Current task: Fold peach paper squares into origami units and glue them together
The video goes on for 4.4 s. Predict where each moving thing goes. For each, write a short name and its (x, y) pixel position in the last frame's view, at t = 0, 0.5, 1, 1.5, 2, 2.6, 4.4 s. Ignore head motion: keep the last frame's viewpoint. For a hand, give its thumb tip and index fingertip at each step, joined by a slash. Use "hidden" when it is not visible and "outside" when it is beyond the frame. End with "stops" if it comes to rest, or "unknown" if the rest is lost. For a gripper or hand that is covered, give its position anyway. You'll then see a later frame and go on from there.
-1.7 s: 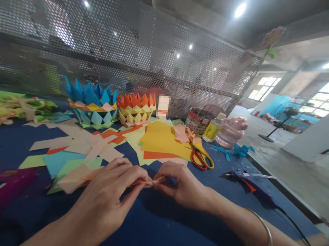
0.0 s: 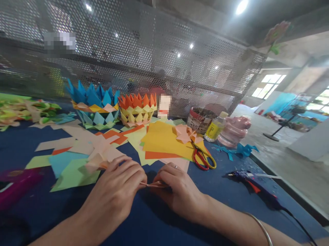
folded peach origami strip: (132, 180) (132, 179) (135, 183) (132, 185) (133, 182) (128, 174) (117, 172)
left hand: (142, 174)/(143, 189) (140, 174)/(144, 187) (145, 182)/(153, 184) (142, 187)/(151, 193) (138, 184)/(155, 190) (136, 178)/(154, 180) (139, 171)/(150, 178)
right hand: (151, 188)/(154, 189) (148, 194)/(153, 189) (152, 187)/(158, 195) (152, 190)/(155, 198) (151, 188)/(154, 188) (158, 174)/(158, 173) (258, 181)/(254, 190)

